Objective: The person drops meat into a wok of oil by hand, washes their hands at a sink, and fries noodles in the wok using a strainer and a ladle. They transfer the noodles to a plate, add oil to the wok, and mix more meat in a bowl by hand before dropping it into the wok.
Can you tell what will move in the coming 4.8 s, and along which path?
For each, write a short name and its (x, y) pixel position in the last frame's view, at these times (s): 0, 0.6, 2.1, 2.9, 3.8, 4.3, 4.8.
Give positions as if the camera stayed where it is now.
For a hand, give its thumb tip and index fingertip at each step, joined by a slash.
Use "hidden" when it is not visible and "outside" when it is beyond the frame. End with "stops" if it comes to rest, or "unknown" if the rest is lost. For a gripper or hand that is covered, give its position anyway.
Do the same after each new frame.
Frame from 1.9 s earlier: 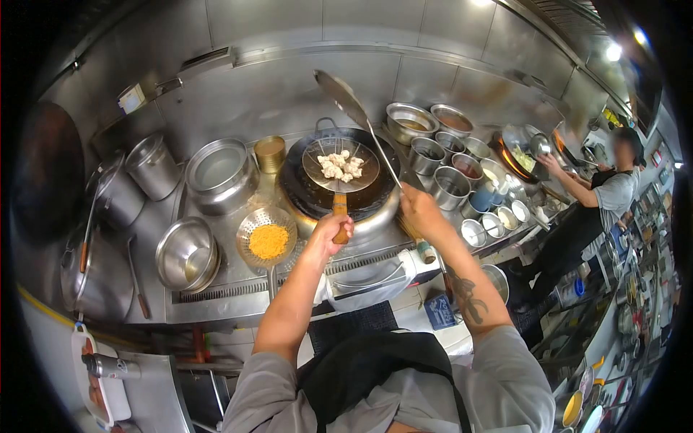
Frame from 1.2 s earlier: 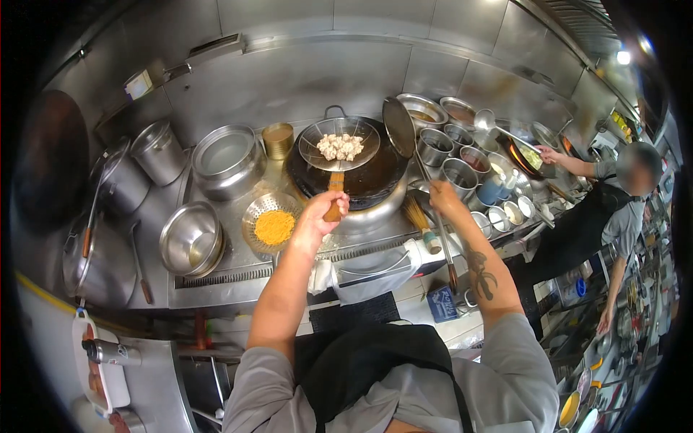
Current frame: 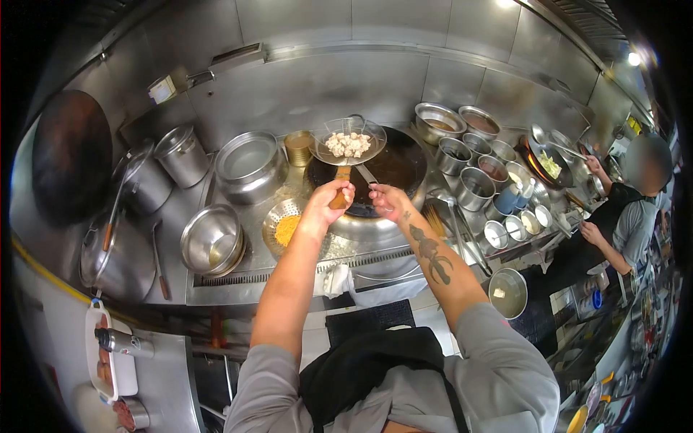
wire strainer with wooden handle: (349, 143) (226, 189) (211, 240) stops
fine mesh skimmer: (346, 149) (406, 130) (302, 101) (253, 157) (265, 121) (380, 94) (439, 112)
perforated steel strainer: (286, 226) (286, 226) (286, 226) (286, 226) (284, 206) (321, 164) (356, 145)
yellow noodles: (287, 229) (287, 229) (287, 229) (287, 229) (286, 209) (321, 167) (361, 163)
left hand: (346, 183)/(346, 184) (230, 245)/(233, 244) (210, 343)/(224, 337) (281, 305)/(287, 304) (299, 270)/(296, 268) (320, 232)/(318, 232) (345, 199)/(339, 198)
right hand: (376, 186)/(375, 188) (439, 185)/(435, 185) (345, 161)/(341, 161) (305, 199)/(306, 195) (337, 215)/(330, 212) (422, 195)/(416, 187) (464, 212)/(458, 205)

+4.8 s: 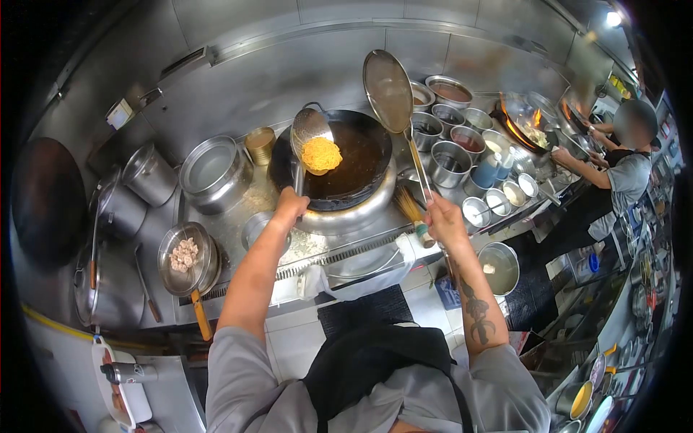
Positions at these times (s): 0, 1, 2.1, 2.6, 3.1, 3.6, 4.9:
fine mesh skimmer: (388, 91) (385, 101) (323, 119) (240, 178) (237, 183) (254, 185) (219, 193)
perforated steel strainer: (312, 136) (291, 108) (238, 219) (264, 226) stops
long steel ladle: hidden (400, 166) (400, 166) (400, 166) (400, 166) (421, 161) (333, 55)
left hand: (303, 199)/(297, 198) (279, 179)/(274, 174) (253, 282)/(253, 282) (262, 261)/(269, 257) (263, 256)/(261, 245) (281, 268)/(277, 257) (263, 275)/(259, 267)
right hand: (429, 202)/(423, 193) (422, 198)/(414, 190) (380, 197)/(372, 192) (291, 252)/(288, 247) (410, 258)/(410, 251) (449, 250)/(452, 247) (402, 158)/(398, 152)

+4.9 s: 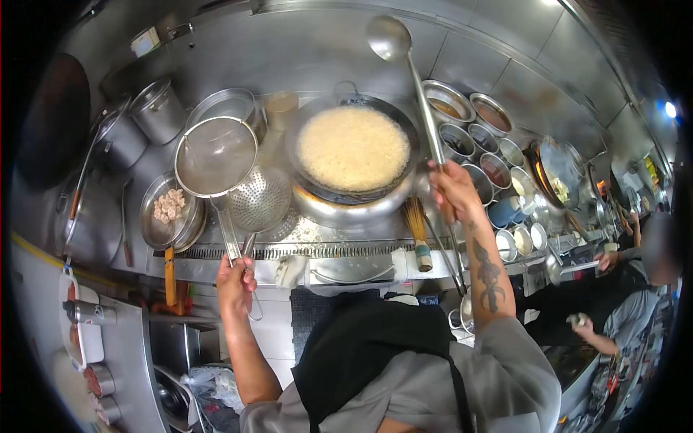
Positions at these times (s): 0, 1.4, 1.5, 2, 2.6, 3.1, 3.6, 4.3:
fine mesh skimmer: (215, 157) (225, 166) (229, 165) (234, 169) (280, 90) (322, 94) (328, 103) (311, 91)
long steel ladle: (389, 38) (435, 126) (436, 132) (439, 134) (437, 126) (433, 117) (407, 92) (357, 94)
left hand: (242, 261)/(239, 250) (249, 261)/(247, 257) (251, 261)/(249, 256) (254, 264)/(252, 257) (264, 210)/(266, 209) (285, 185)/(287, 178) (275, 180)/(281, 173) (276, 179)/(274, 172)
right hand: (432, 178)/(429, 169) (455, 244)/(455, 241) (454, 248)/(455, 245) (454, 255)/(455, 251) (460, 240)/(461, 240) (464, 234)/(464, 233) (448, 212)/(449, 207) (413, 205)/(416, 195)

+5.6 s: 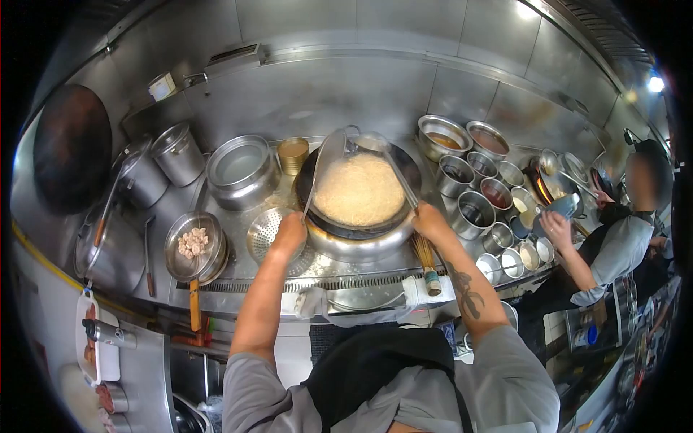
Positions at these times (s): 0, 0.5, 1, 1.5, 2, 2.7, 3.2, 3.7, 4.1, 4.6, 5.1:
fine mesh skimmer: (330, 157) (322, 156) (320, 158) (328, 163) (321, 163) (335, 169) (336, 169) (349, 171) (342, 168) (360, 173) (363, 172)
yellow noodles: (360, 191) (361, 192) (358, 194) (362, 191) (361, 196) (369, 195) (365, 200) (371, 196) (366, 199) (373, 201) (375, 202)
long steel ladle: (370, 143) (367, 151) (338, 161) (379, 150) (346, 166) (377, 163) (358, 170) (396, 161) (374, 169) (384, 171) (391, 171)
left hand: (300, 221)/(305, 221) (298, 222)/(300, 218) (295, 225)/(299, 216) (299, 229)/(303, 223) (291, 228)/(295, 224) (303, 231)/(307, 223) (291, 231)/(294, 221) (302, 227)/(307, 221) (299, 224)/(304, 219) (310, 232)/(314, 230) (314, 229)/(321, 225)
right hand: (418, 217)/(418, 211) (407, 216)/(407, 215) (407, 231)/(403, 226) (419, 223)/(420, 219) (408, 236)/(408, 235) (417, 237)/(419, 233) (423, 249)/(422, 244) (432, 242)/(434, 236) (421, 248)/(422, 242) (441, 251)/(440, 243) (445, 256)/(445, 249)

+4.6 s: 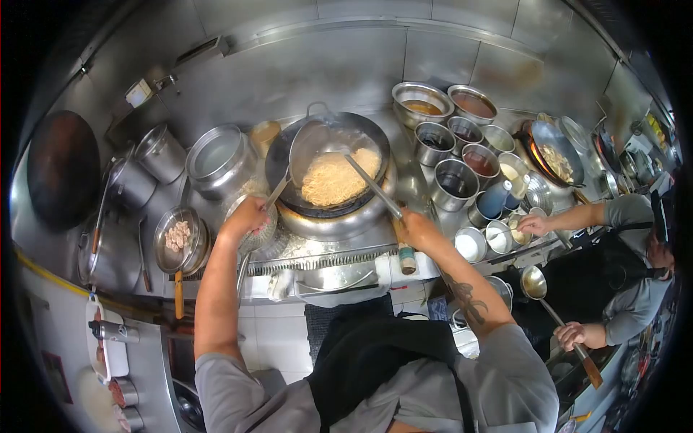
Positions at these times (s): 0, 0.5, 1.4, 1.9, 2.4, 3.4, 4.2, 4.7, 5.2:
fine mesh skimmer: (311, 152) (313, 150) (316, 145) (289, 149) (309, 152) (301, 156) (296, 147) (301, 156) (311, 157)
yellow noodles: (339, 178) (336, 178) (331, 176) (334, 175) (340, 178) (327, 181) stops
long steel ladle: (335, 146) (341, 146) (354, 143) (363, 145) (363, 154) (352, 158) (345, 167) stops
left hand: (264, 216)/(269, 214) (268, 213)/(275, 208) (272, 207)/(278, 204) (261, 218)/(266, 211) (283, 221)/(286, 218) (274, 227)/(280, 220) (269, 218)/(272, 214) (273, 231)/(278, 225) (283, 229)/(288, 223)
right hand: (404, 227)/(404, 218) (408, 233)/(409, 225) (410, 235)/(415, 230) (419, 244)/(424, 243) (420, 255)/(424, 255) (402, 272)/(404, 265) (400, 283)/(401, 279) (402, 275)/(405, 271) (400, 278)/(404, 277)

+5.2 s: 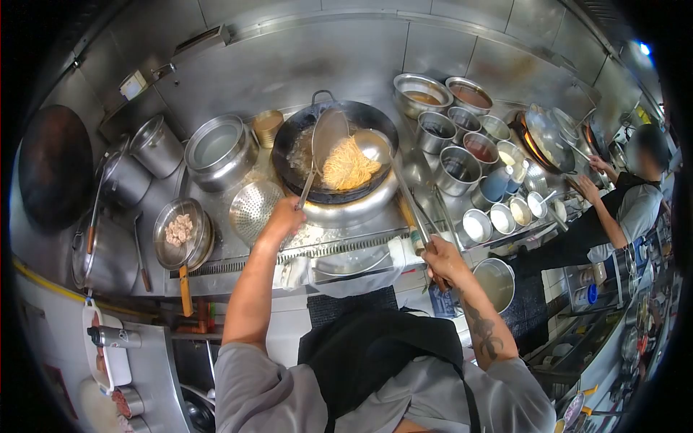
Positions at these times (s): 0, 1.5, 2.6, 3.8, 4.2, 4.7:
fine mesh skimmer: (330, 140) (319, 126) (331, 138) (326, 140) (328, 138) (310, 135)
left hand: (302, 212)/(307, 207) (296, 196)/(300, 193) (314, 211)/(315, 211) (312, 219)/(313, 215) (313, 217)/(316, 217) (298, 210)/(300, 206)

